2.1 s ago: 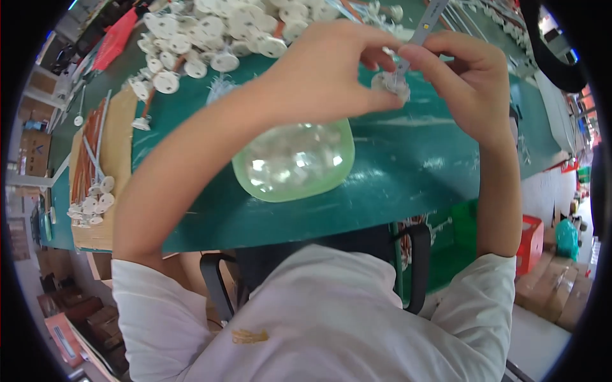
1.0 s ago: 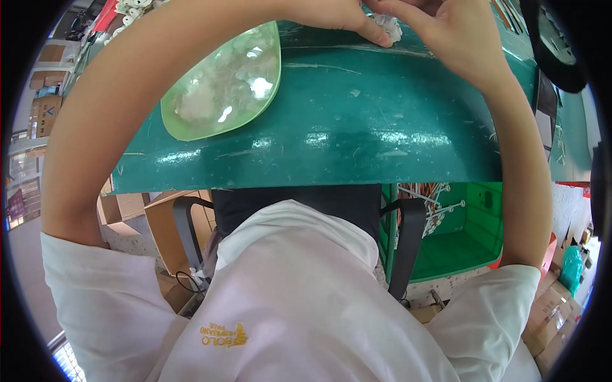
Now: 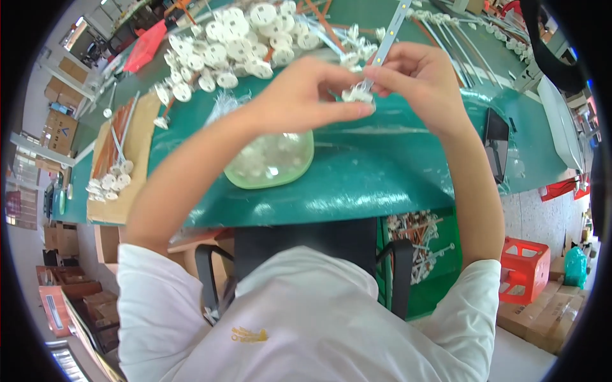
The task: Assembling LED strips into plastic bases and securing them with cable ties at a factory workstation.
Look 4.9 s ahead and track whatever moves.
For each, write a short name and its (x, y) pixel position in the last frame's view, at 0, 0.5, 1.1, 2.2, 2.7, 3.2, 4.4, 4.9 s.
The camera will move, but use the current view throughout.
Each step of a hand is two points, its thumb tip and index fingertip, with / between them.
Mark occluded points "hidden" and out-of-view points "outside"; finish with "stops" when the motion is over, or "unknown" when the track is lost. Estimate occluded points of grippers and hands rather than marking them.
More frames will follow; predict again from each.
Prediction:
LED strip with round white base: (387, 40) (324, 17) (381, 62) outside (149, 21) (158, 24) (496, 37) (502, 71)
clear plastic bag: hidden hidden hidden outside outside outside (460, 129) (484, 137)
black smartphone: (496, 143) (496, 143) (496, 143) (496, 143) (496, 143) (496, 143) (496, 143) (510, 149)
left hand: (368, 114)/(371, 93) (317, 99)/(330, 72) (276, 78)/(271, 46) (306, 129)/(324, 104) (205, 105)/(198, 80) (212, 108)/(202, 93) (494, 95)/(491, 95) (496, 117)/(493, 118)
right hand: (375, 72)/(372, 67) (318, 52)/(320, 44) (322, 75)/(312, 55) (323, 84)/(327, 68) outside outside (480, 122)/(484, 123) (506, 172)/(524, 162)

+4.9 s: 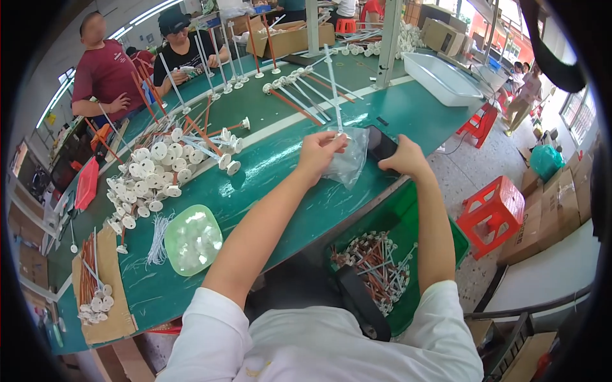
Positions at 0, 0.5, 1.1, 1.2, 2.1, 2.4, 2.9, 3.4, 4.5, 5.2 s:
LED strip with round white base: (335, 95) (339, 98) (264, 62) (232, 76) (108, 141) (105, 137) (78, 249) (119, 275) (126, 284) (154, 302)
black smartphone: (381, 145) (386, 110) (355, 136) (354, 131) (362, 147) stops
left hand: (347, 134)/(348, 136) (355, 121)/(361, 126) (286, 114)/(296, 107) (250, 133)/(260, 117) (132, 188)/(133, 161) (136, 195)/(134, 168) (93, 274)/(98, 260) (152, 298)/(142, 283) (165, 289)/(155, 272) (180, 321)/(179, 289)
right hand: (387, 165)/(404, 144) (391, 118)/(389, 122) (361, 149)/(380, 137) (335, 132)/(349, 114) (147, 177)/(135, 172) (145, 183)/(136, 180) (144, 181)/(132, 178) (200, 243)/(191, 242) (187, 238)/(184, 236) (225, 337)/(211, 324)

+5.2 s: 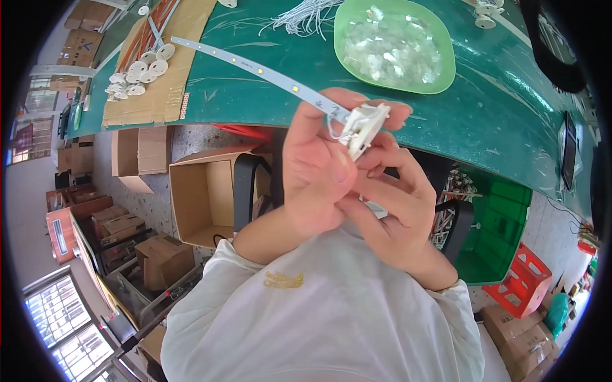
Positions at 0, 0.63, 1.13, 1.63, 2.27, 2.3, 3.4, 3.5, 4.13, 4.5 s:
LED strip with round white base: (282, 81) (265, 110) (271, 134) (135, 33) hidden hidden hidden hidden hidden hidden
left hand: (335, 160)/(355, 88) (352, 195)/(346, 105) (348, 198)/(353, 123) (188, 76)/(213, 59) (133, 63)/(121, 55) (143, 64)/(130, 55) (190, 58)/(182, 51) (206, 38)/(198, 31) unknown
right hand: (345, 203)/(349, 177) (381, 188)/(385, 187) (378, 168)/(382, 167) (460, 150)/(466, 132) (510, 108)/(509, 105) (510, 109)/(509, 107) unknown

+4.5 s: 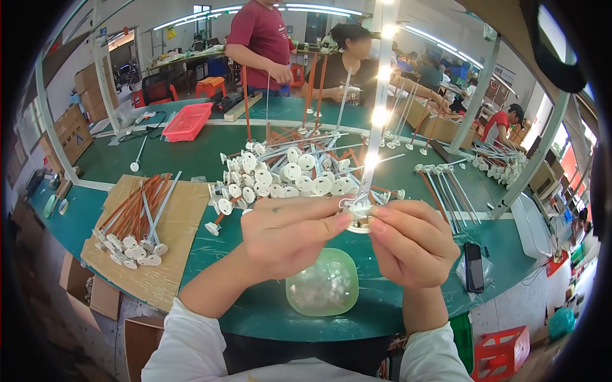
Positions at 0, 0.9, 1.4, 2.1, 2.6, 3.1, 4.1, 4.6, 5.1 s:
LED strip with round white base: (379, 119) (421, 180) (433, 187) (435, 235) (422, 158) (356, 174) (461, 354) (452, 358) (445, 357)
left hand: (336, 219)/(349, 215) (356, 248)/(369, 213) (359, 255)/(380, 219) (360, 247)/(355, 199) (344, 212)/(334, 176) (347, 207)/(345, 175) (417, 378)/(421, 374) (402, 374)/(410, 375) (405, 376)/(412, 380)
right hand: (377, 222)/(382, 219) (389, 216)/(389, 202) (390, 219)/(383, 217) (384, 237)/(391, 214) (374, 205)/(375, 196) (553, 243)/(547, 238) outside (428, 377)/(430, 372) (457, 381)/(460, 380)

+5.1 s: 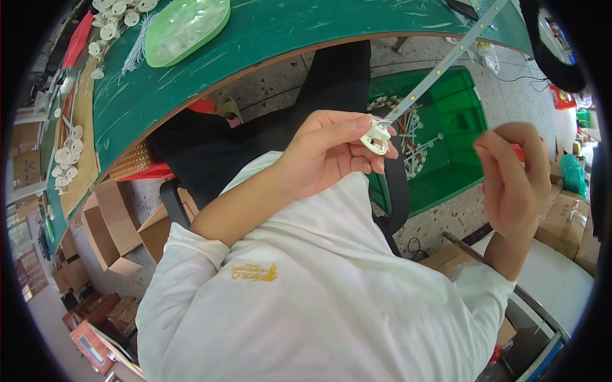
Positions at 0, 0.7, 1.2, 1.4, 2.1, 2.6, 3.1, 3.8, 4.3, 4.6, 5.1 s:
LED strip with round white base: (435, 74) (447, 113) (431, 114) (445, 126) (455, 142) (442, 132) (406, 107) (413, 83) (373, 4) (97, 145) (71, 53)
left hand: (366, 120)/(390, 131) (391, 182)/(398, 138) (387, 172)/(398, 145) (385, 170)/(401, 160) (386, 179)/(409, 175) (392, 190)/(416, 178) (381, 165)/(413, 142) (377, 140)/(411, 146) (385, 119)/(413, 91) (150, 130)/(157, 66) (123, 24)/(127, 3)
right hand: (483, 145)/(487, 139) (404, 163)/(410, 148) (407, 160)/(407, 148) (413, 157)/(417, 144) (417, 171)/(422, 166) (419, 169)/(423, 166) (425, 171)/(447, 159) (403, 161)/(414, 150) (413, 113)/(417, 91) outside (211, 11)/(209, 9)

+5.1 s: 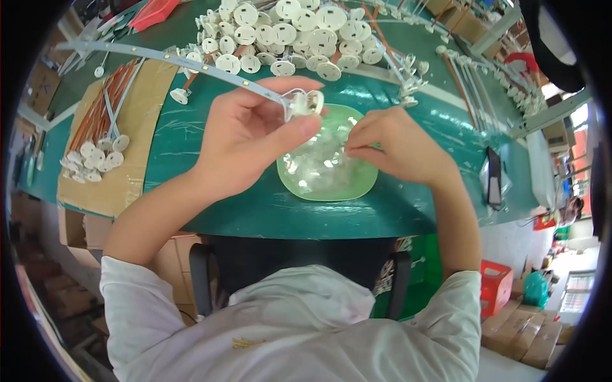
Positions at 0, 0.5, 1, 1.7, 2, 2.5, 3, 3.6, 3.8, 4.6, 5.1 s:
LED strip with round white base: (206, 70) (231, 78) (214, 31) (210, 72) (228, 53) (227, 56) (244, 40) (247, 51) (232, 28) (79, 138) hidden
left hand: (313, 130)/(320, 91) (297, 112)/(310, 90) (323, 70)/(332, 45) (322, 85)/(323, 23) (329, 93)/(328, 31) unknown
right hand: (362, 157)/(359, 150) (351, 135)/(346, 127) (348, 123)/(346, 118) (351, 80)/(348, 65) (362, 79)/(359, 66) (353, 82)/(352, 71) (364, 115)/(361, 99) (360, 105)/(370, 87) (359, 101)/(368, 84) (427, 135)/(454, 135) (381, 159)/(411, 161)

